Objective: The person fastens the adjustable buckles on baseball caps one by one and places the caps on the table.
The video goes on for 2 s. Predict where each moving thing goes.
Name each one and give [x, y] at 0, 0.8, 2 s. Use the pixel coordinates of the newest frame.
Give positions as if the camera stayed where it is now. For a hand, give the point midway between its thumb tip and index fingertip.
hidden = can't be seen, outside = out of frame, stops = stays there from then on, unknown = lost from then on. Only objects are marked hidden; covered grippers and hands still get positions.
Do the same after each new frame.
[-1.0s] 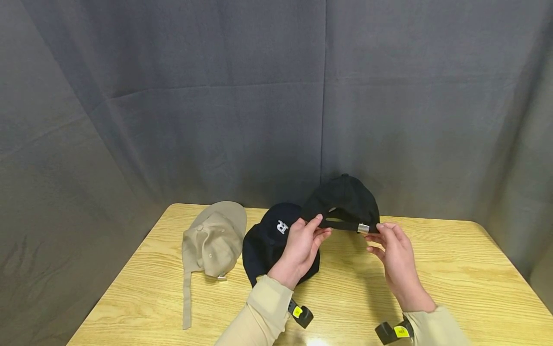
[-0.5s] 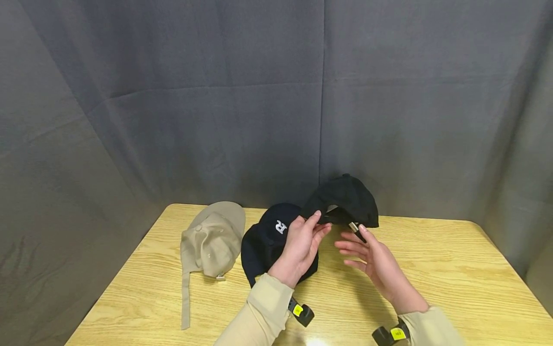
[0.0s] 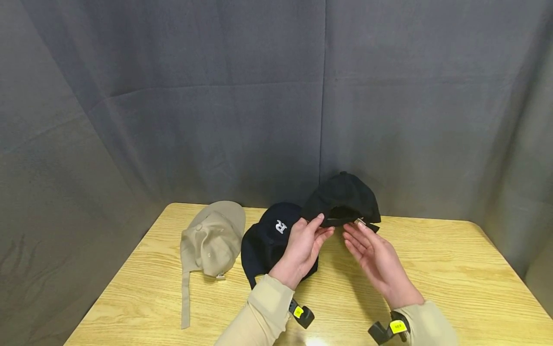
right hand: [353, 221] [365, 218] unknown

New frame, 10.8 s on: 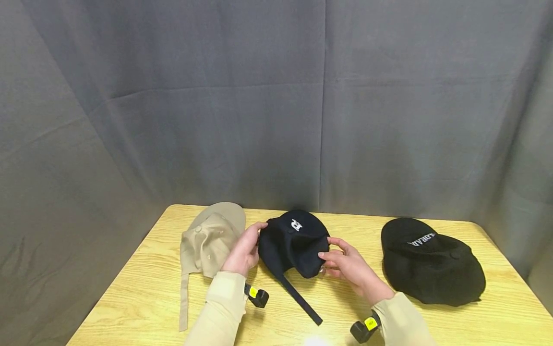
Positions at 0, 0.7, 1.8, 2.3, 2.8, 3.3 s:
navy baseball cap with white R logo: [294, 243] [299, 236] [309, 228] [313, 218] [314, 206] hidden
left hand: [273, 224] [279, 225] [292, 228] [299, 231] [295, 214] unknown
right hand: [320, 243] [326, 236] [342, 228] [346, 222] [348, 220] unknown

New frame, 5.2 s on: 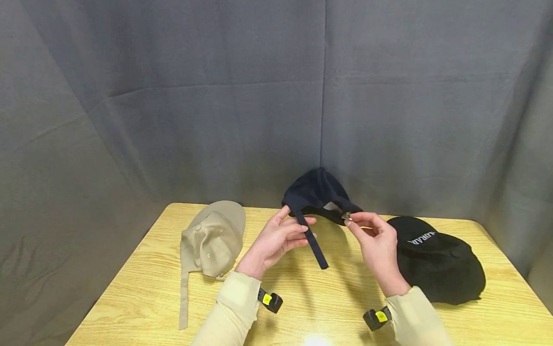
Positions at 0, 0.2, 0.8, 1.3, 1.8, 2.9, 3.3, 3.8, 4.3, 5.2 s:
navy baseball cap with white R logo: [318, 194] [317, 194] [314, 196] [310, 200] [309, 200] [304, 202] [303, 202] [300, 202] [299, 203] [297, 206]
left hand: [304, 213] [306, 215] [304, 206] [307, 214] [306, 216] [312, 219] [314, 218] [316, 217] [319, 218] [324, 222]
right hand: [347, 217] [345, 218] [347, 219] [349, 217] [347, 218] [342, 218] [340, 220] [335, 221] [333, 222] [331, 224]

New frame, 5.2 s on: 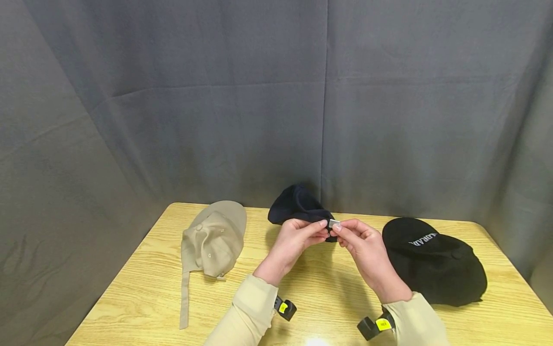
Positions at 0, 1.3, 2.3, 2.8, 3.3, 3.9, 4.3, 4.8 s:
left hand: [325, 223] [323, 222] [322, 222] [323, 221] [324, 221] [323, 221] [324, 222] [311, 212]

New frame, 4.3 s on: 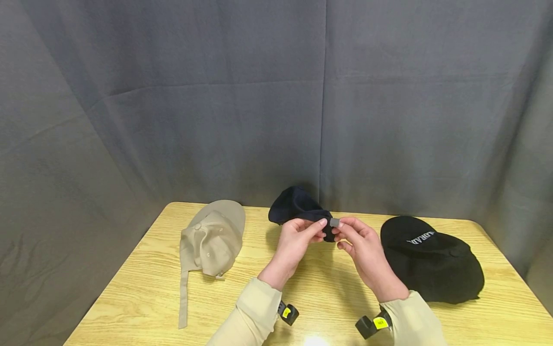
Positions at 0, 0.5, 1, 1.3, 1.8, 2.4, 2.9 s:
navy baseball cap with white R logo: [297, 208] [303, 203] [307, 200] [310, 197] [313, 197] [311, 198] hidden
left hand: [323, 221] [310, 211] [298, 205] [293, 203] stops
right hand: [334, 221] [337, 222] [339, 222] [341, 222] [345, 220] [346, 219] unknown

